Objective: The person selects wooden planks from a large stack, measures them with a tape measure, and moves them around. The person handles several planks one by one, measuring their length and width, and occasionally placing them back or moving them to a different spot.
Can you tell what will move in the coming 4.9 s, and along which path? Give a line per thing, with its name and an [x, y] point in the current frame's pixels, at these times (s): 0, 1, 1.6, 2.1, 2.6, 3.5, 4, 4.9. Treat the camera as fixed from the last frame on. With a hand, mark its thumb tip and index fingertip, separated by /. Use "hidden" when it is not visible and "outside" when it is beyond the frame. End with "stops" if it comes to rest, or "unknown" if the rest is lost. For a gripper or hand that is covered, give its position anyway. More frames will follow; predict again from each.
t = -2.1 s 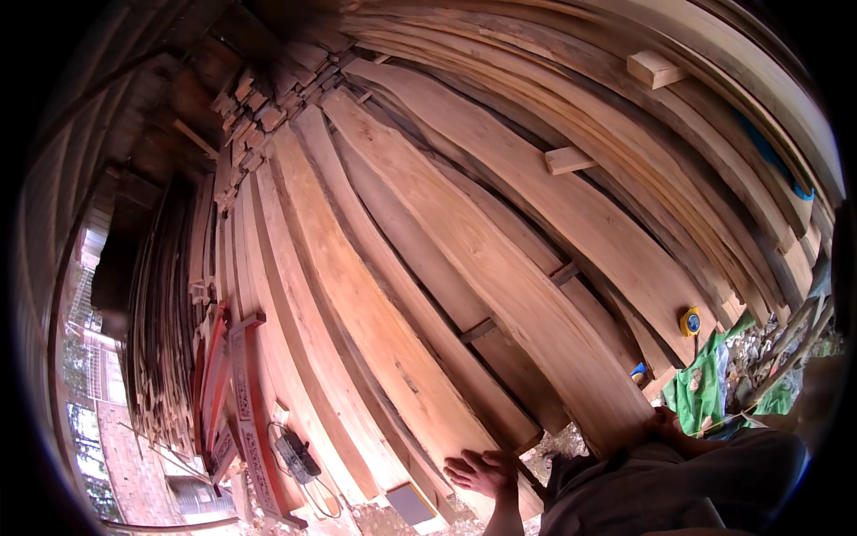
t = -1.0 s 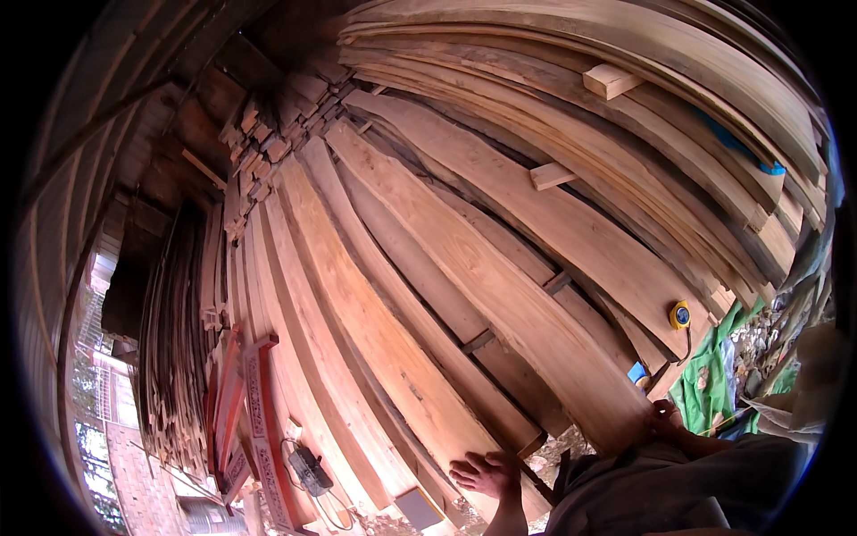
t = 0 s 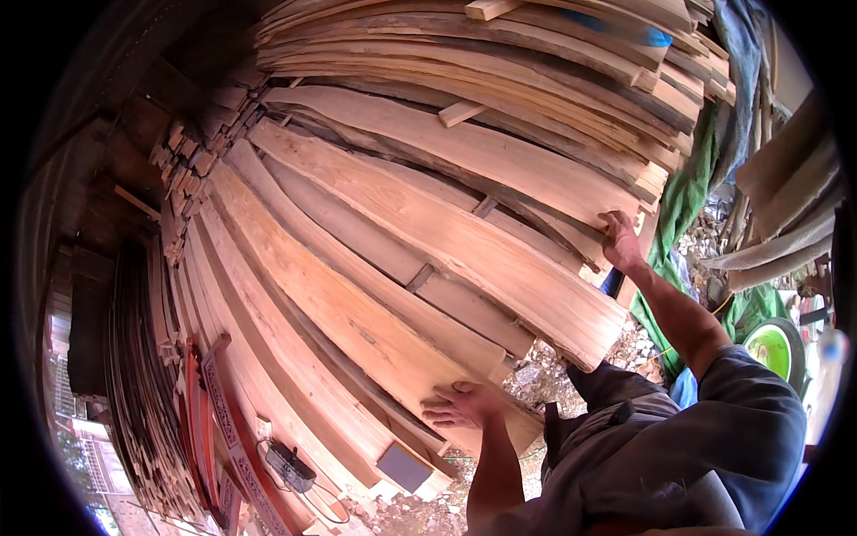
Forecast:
yellow tape measure: [611, 267] [581, 429] hidden hidden [704, 426] [744, 481] [665, 432] [619, 366]
left hand: [456, 385]/[433, 392] [566, 425]/[568, 411] [574, 424]/[566, 398] [613, 419]/[620, 404] [541, 400]/[530, 368] [480, 324]/[483, 323] [564, 339]/[568, 337] [440, 339]/[419, 333]
right hand: [610, 239]/[601, 219] [567, 437]/[563, 400] [652, 427]/[640, 395] [614, 438]/[603, 389] [691, 415]/[688, 413] [714, 459]/[713, 458] [657, 419]/[656, 420] [609, 348]/[608, 353]

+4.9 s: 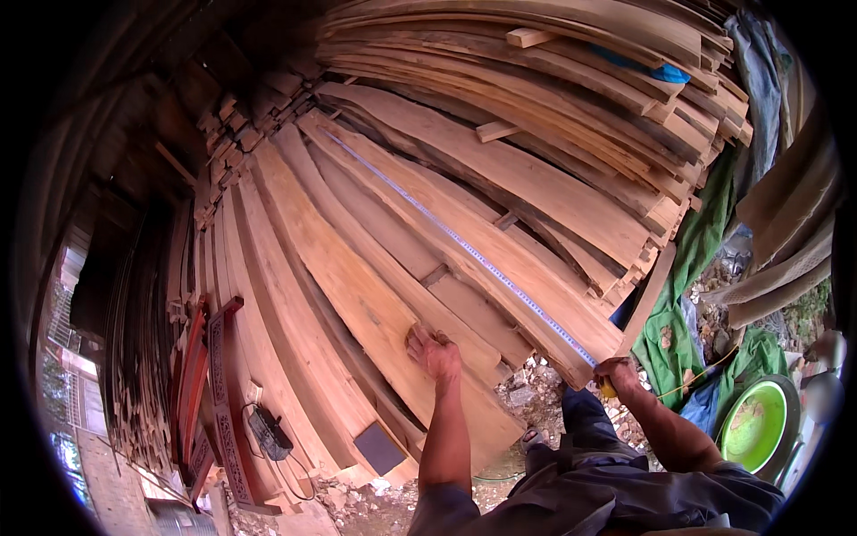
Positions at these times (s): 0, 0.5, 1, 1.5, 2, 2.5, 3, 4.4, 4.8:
yellow tape measure: [607, 387] [514, 283] [592, 366] [610, 383] [610, 384] [609, 385] [607, 339] [590, 208] [590, 208]
long pale knotty plank: [462, 239] [462, 239] [462, 239] [462, 239] [462, 239] [462, 239] [462, 239] [464, 254] [439, 269]
left hand: [440, 335]/[421, 325] [443, 348]/[426, 338] [443, 347]/[426, 339] [433, 345]/[414, 337] [433, 346]/[413, 338] [438, 347]/[421, 340] [440, 352]/[426, 348] [483, 343]/[464, 327] [535, 351]/[526, 361]
right hand: [600, 371]/[599, 375] [505, 268]/[505, 270] [589, 349]/[588, 353] [607, 382]/[604, 383] [607, 382]/[604, 384] [601, 367]/[597, 368] [596, 327]/[597, 329] [607, 351]/[602, 349] [574, 370]/[573, 364]

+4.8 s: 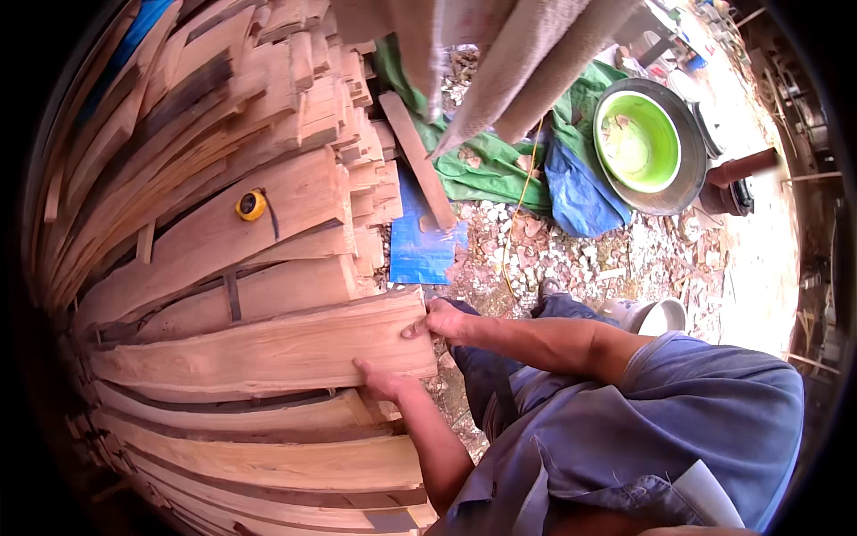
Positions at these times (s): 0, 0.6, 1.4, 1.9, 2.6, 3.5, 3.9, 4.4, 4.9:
long pale knotty plank: [248, 359] [328, 326] [307, 338] [424, 333] [454, 322] [442, 328] [343, 348] [296, 348] [283, 308]
left hand: [359, 356]/[369, 358] [548, 309]/[534, 324] [394, 390]/[393, 386] [379, 358]/[380, 352] [426, 351]/[421, 348] [437, 353]/[434, 340] [435, 356]/[431, 347] [444, 341]/[439, 337] [413, 330]/[427, 308]
right hand: [405, 333]/[403, 317] [595, 268]/[580, 261] [660, 249]/[646, 252] [641, 272]/[635, 284] [657, 244]/[649, 254] [559, 311]/[560, 283] [566, 270]/[561, 248] [546, 244]/[551, 251] [536, 253]/[541, 262]

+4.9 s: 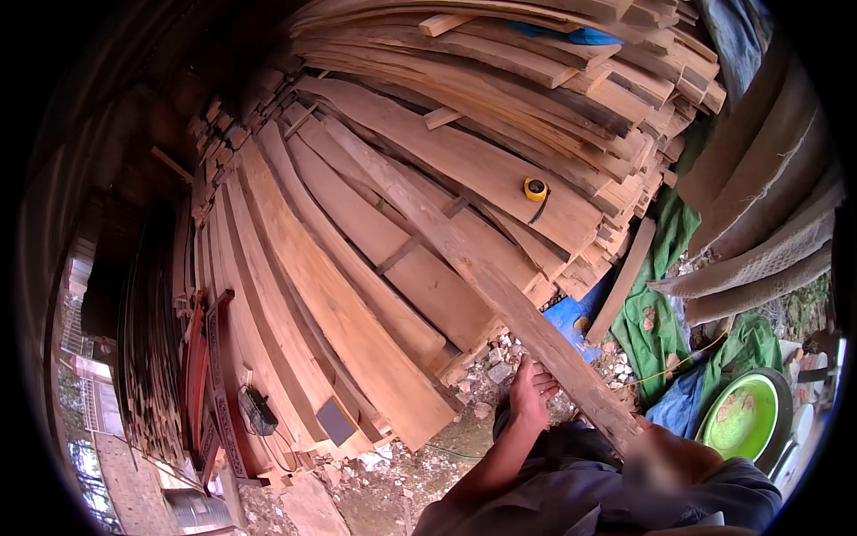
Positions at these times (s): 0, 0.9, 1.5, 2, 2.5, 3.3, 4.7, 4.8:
long pale knotty plank: [469, 261] [461, 274] [460, 276] [448, 264] [436, 253] [429, 245] stops
left hand: [531, 359]/[548, 359] [533, 383]/[545, 372] [531, 393]/[541, 385] [520, 378]/[520, 370] [502, 364]/[493, 353] [481, 500]/[485, 493] outside outside
right hand: [621, 412]/[615, 422] [647, 396]/[641, 409] [642, 400]/[642, 404] [641, 407]/[635, 402] [573, 318]/[565, 332] [700, 411]/[693, 420] [373, 461]/[370, 437] [367, 456]/[364, 432]

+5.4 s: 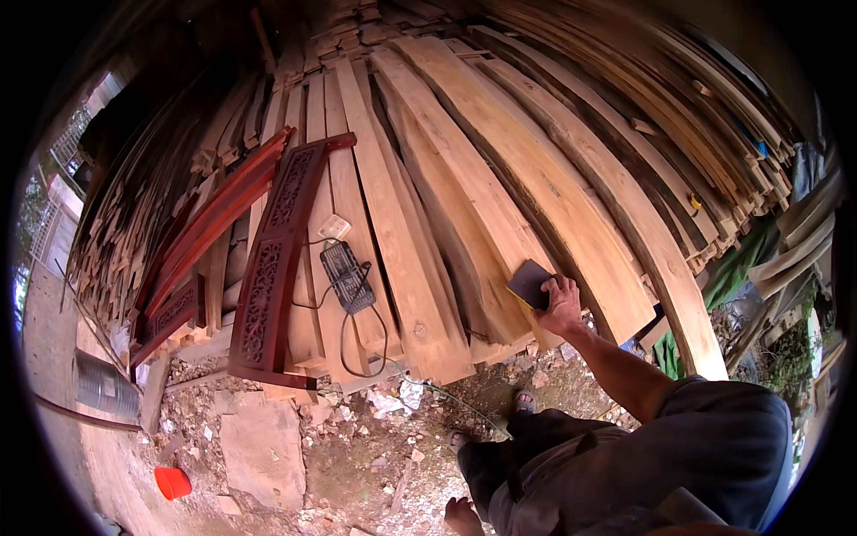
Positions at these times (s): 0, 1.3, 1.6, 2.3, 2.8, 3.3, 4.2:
long yellowish plank: [525, 167] [535, 169] [542, 179] [538, 187] [540, 186] [553, 172] [484, 180]
small dark pad with yellow edge: [533, 284] [334, 341] stops
left hand: [464, 504]/[458, 499] [405, 453]/[406, 447] [444, 434]/[442, 431] [550, 389]/[544, 384] [594, 353]/[585, 345] [620, 323]/[592, 303] [474, 363]/[495, 344]
right hand: [538, 312]/[546, 287] [618, 328]/[640, 323] [635, 332]/[630, 335] [644, 314]/[630, 320] [632, 318]/[623, 315] [640, 314]/[629, 315] [544, 395]/[547, 333]

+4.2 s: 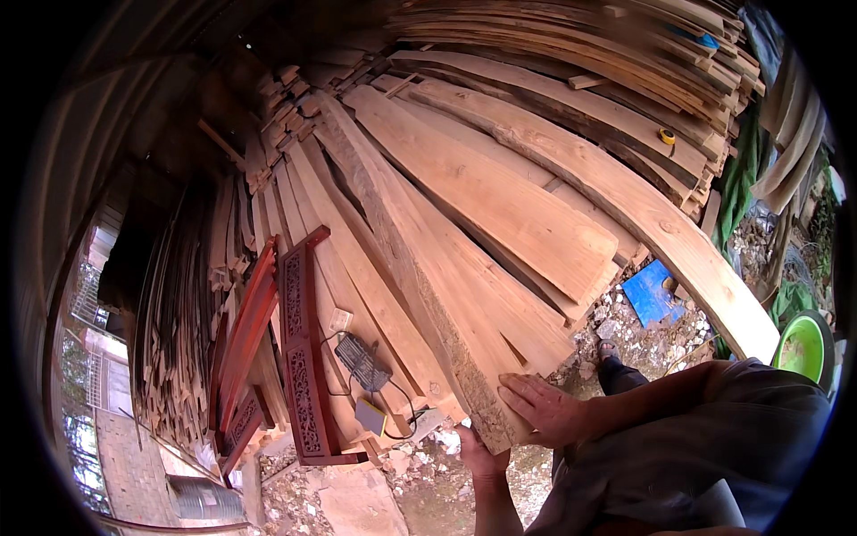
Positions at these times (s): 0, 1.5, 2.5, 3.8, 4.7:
long yellowish plank: [415, 261] [431, 248] [408, 231] [419, 236] [419, 236]
wide tapered tan plank: [482, 192] [482, 192] [501, 177] [499, 156] [506, 167]
left hand: [456, 425]/[479, 397] [528, 402]/[531, 396] [526, 294]/[500, 294] [529, 291]/[504, 290] [523, 296]/[503, 298]
right hand: [521, 439]/[505, 391] [566, 335]/[570, 335] [590, 252]/[590, 254] [622, 219]/[623, 203] [607, 262]/[609, 263]

